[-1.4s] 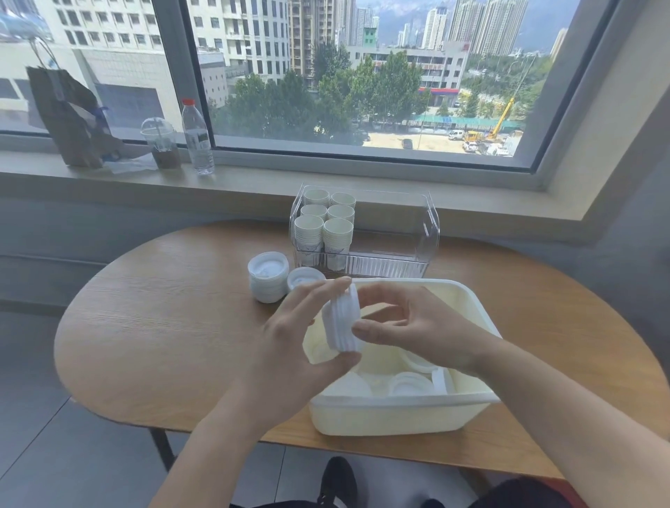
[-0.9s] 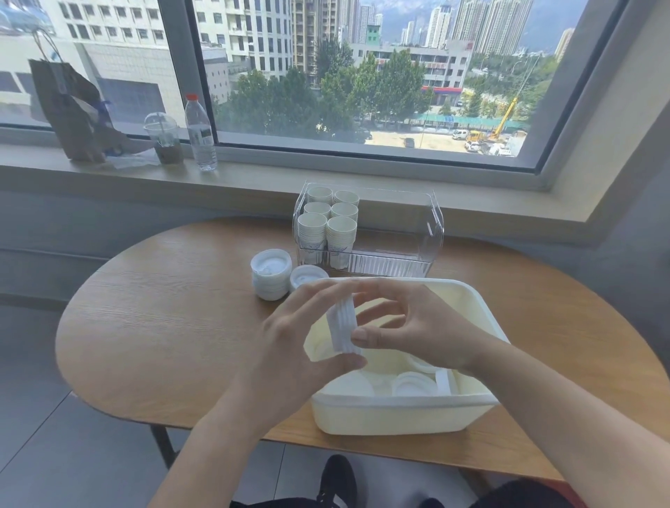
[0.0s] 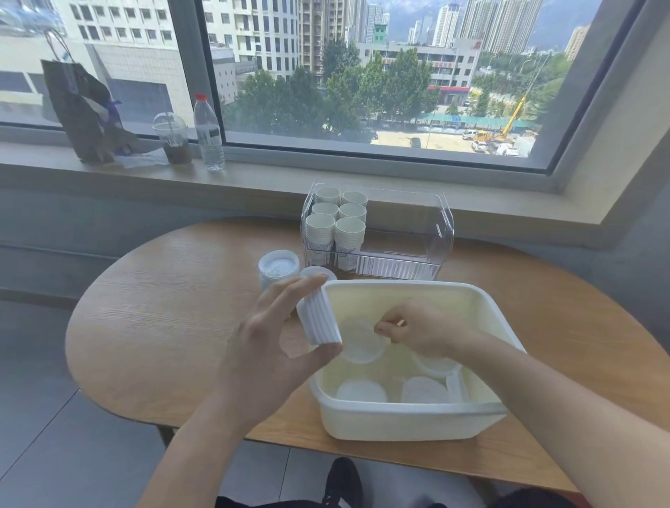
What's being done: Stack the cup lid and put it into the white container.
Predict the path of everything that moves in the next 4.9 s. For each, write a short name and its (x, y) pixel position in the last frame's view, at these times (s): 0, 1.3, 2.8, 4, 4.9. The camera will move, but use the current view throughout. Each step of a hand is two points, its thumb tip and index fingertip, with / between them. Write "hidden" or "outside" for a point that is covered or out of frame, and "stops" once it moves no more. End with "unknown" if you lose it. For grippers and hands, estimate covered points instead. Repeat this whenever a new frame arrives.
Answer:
stack of white cup lids: (318, 314) (369, 324) (331, 343) (361, 339) (359, 343)
white cup lid: (360, 340) (382, 323) hidden hidden hidden
left hand: (335, 348)/(325, 279) (387, 362)/(377, 281) (351, 379)/(342, 306) (384, 376)/(374, 300) (377, 377)/(365, 306)
right hand: (379, 327)/(382, 336) (390, 346)/(381, 282) (376, 384)/(357, 362) (401, 324)/(397, 314) (436, 361)/(417, 338)

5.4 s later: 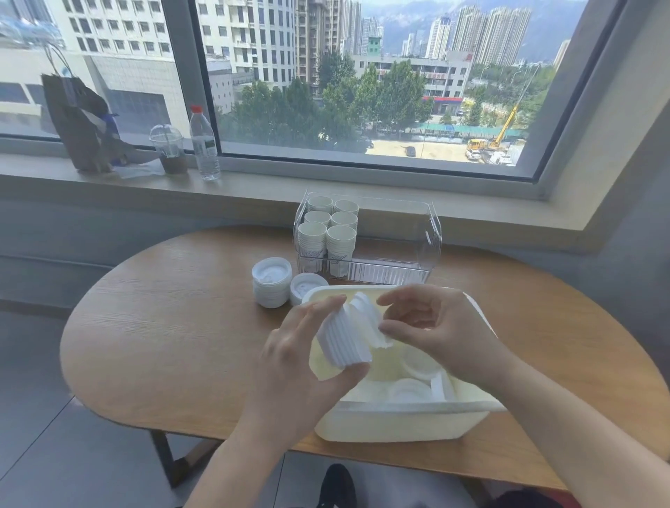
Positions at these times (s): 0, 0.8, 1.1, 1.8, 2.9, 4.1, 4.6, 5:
stack of white cup lids: (341, 336) (310, 329) (287, 313) (258, 298) (256, 308) (271, 310) stops
stack of white cup lids: hidden hidden hidden hidden hidden (432, 379) (371, 333) (358, 330)
white cup lid: (368, 319) (324, 322) hidden hidden hidden hidden hidden hidden
left hand: (367, 369)/(347, 302) (340, 361)/(317, 294) (324, 347)/(284, 282) (282, 321)/(253, 281) (274, 319)/(246, 283) (342, 326)/(343, 295) (378, 373)/(372, 297) (368, 368)/(363, 303)
right hand: (381, 329)/(381, 308) (331, 335)/(329, 301) (308, 331)/(304, 278) (262, 319)/(275, 271) (291, 310)/(302, 275) (423, 352)/(403, 353) (381, 322)/(379, 326) (383, 348)/(376, 346)

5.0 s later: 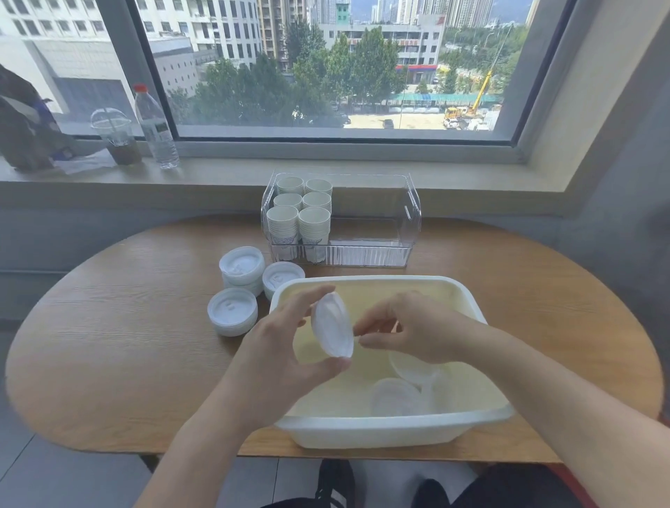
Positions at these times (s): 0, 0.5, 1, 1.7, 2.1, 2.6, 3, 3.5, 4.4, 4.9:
stack of white cup lids: (332, 325) (331, 326) (330, 327) (338, 327) (342, 328) (334, 326) (335, 330) (333, 326) (318, 312) (319, 313)
white cup lid: (396, 400) (398, 393) (361, 320) (345, 327) (352, 329) hidden hidden hidden hidden hidden
left hand: (346, 365)/(335, 294) (343, 366)/(334, 288) (345, 364)/(332, 291) (351, 366)/(337, 291) (355, 368)/(339, 289) (350, 362)/(340, 293) (352, 368)/(345, 288) (353, 364)/(341, 282) (333, 345)/(321, 276) (334, 346)/(322, 276)
right hand: (363, 339)/(356, 337) (387, 371)/(380, 368) (366, 310)/(366, 311) (346, 326)/(336, 318) (347, 317)/(352, 314) (344, 311)/(338, 312) (340, 329)/(334, 310) (342, 335)/(334, 299) (364, 359)/(350, 363) (370, 369)/(350, 375)

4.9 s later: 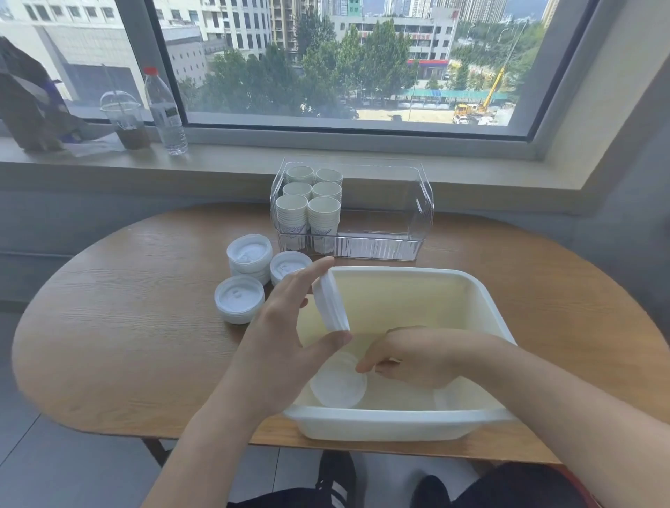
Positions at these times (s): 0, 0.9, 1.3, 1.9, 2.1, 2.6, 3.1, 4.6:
stack of white cup lids: (331, 302) (331, 304) (333, 307) (348, 319) (346, 320) (344, 324) (346, 323) (352, 320)
white cup lid: (338, 382) (373, 371) (365, 328) (364, 318) hidden hidden hidden hidden
white cup lid: (425, 360) (425, 360) (425, 360) (425, 360) (425, 360) (425, 360) (420, 349) (368, 318)
left hand: (345, 335)/(335, 264) (346, 338)/(335, 266) (350, 342)/(336, 269) (358, 355)/(358, 280) (357, 356)/(362, 281) (362, 361)/(356, 284) stops
right hand: (379, 362)/(357, 367) (382, 395)/(345, 339) (371, 351)/(357, 296) (363, 342)/(350, 284) (362, 343)/(348, 286) (383, 362)/(362, 304) (422, 378)/(398, 333) (376, 296)/(374, 301)

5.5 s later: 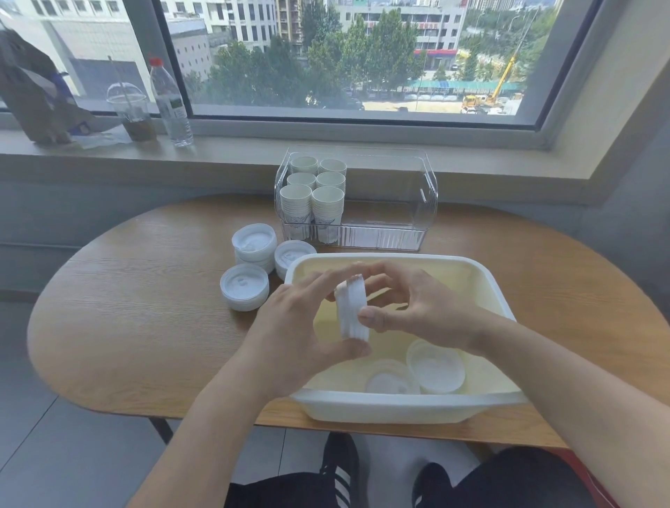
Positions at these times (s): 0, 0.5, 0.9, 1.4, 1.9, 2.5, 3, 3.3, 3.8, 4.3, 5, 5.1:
stack of white cup lids: (353, 308) (350, 313) (349, 312) (351, 306) (351, 302) (349, 301) (348, 305) (350, 313) (357, 323) (359, 301) (351, 306) (346, 296)
white cup lid: (390, 380) (390, 380) (392, 366) (369, 304) (359, 299) hidden hidden hidden hidden hidden hidden hidden
white cup lid: (435, 367) (435, 367) (435, 367) (435, 367) (435, 367) (435, 367) (435, 367) (431, 374) (414, 336) (433, 284) hidden hidden
left hand: (370, 348)/(365, 267) (366, 348)/(362, 275) (363, 348)/(361, 273) (366, 342)/(358, 270) (366, 337)/(358, 268) (367, 337)/(361, 265) (364, 341)/(358, 270) (364, 351)/(358, 279) (375, 363)/(368, 283) (376, 341)/(366, 267) (386, 346)/(364, 256) (380, 335)/(349, 249)
right hand: (360, 315)/(354, 281) (392, 361)/(370, 351) (389, 334)/(381, 331) (377, 293)/(372, 281) (367, 315)/(357, 272) (365, 322)/(356, 271) (402, 356)/(391, 332) (427, 375)/(405, 354) (399, 307)/(398, 307) (417, 270)/(413, 270) (367, 278)/(369, 266) (368, 281)/(360, 252)

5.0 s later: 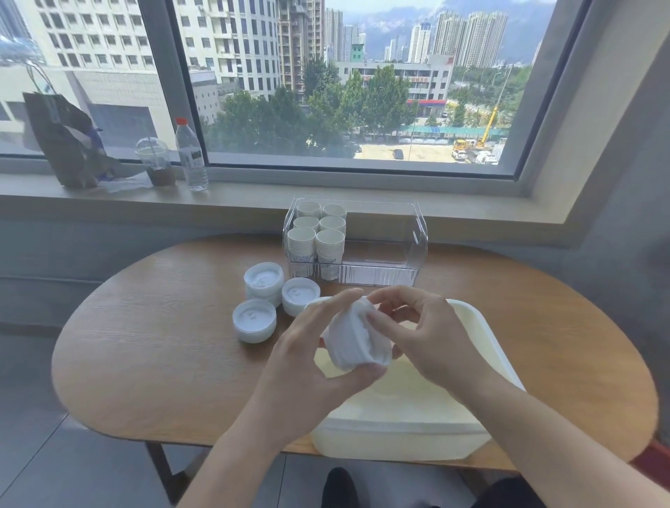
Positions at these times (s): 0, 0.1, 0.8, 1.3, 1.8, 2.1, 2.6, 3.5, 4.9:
stack of white cup lids: (254, 320) (254, 320) (254, 320) (254, 320) (254, 320) (254, 320) (254, 320) (254, 320) (267, 303)
stack of white cup lids: (354, 335) (350, 327) (350, 321) (340, 364) (347, 371) (351, 371) (351, 373) (339, 359) (339, 359)
white cup lid: (372, 331) (361, 322) hidden hidden hidden hidden hidden hidden hidden
left hand: (383, 370)/(364, 294) (377, 360)/(352, 289) (365, 349)/(333, 289) (301, 363)/(302, 326) (300, 370)/(302, 330) (300, 368)/(301, 329) (300, 368)/(303, 331) (315, 356)/(314, 322) (295, 322)/(247, 279)
right hand: (367, 312)/(368, 303) (367, 315)/(361, 291) (362, 343)/(361, 286) (345, 381)/(337, 335) (352, 399)/(341, 334) (350, 402)/(345, 336) (351, 401)/(343, 341) (317, 328)/(334, 285) (308, 326)/(325, 281)

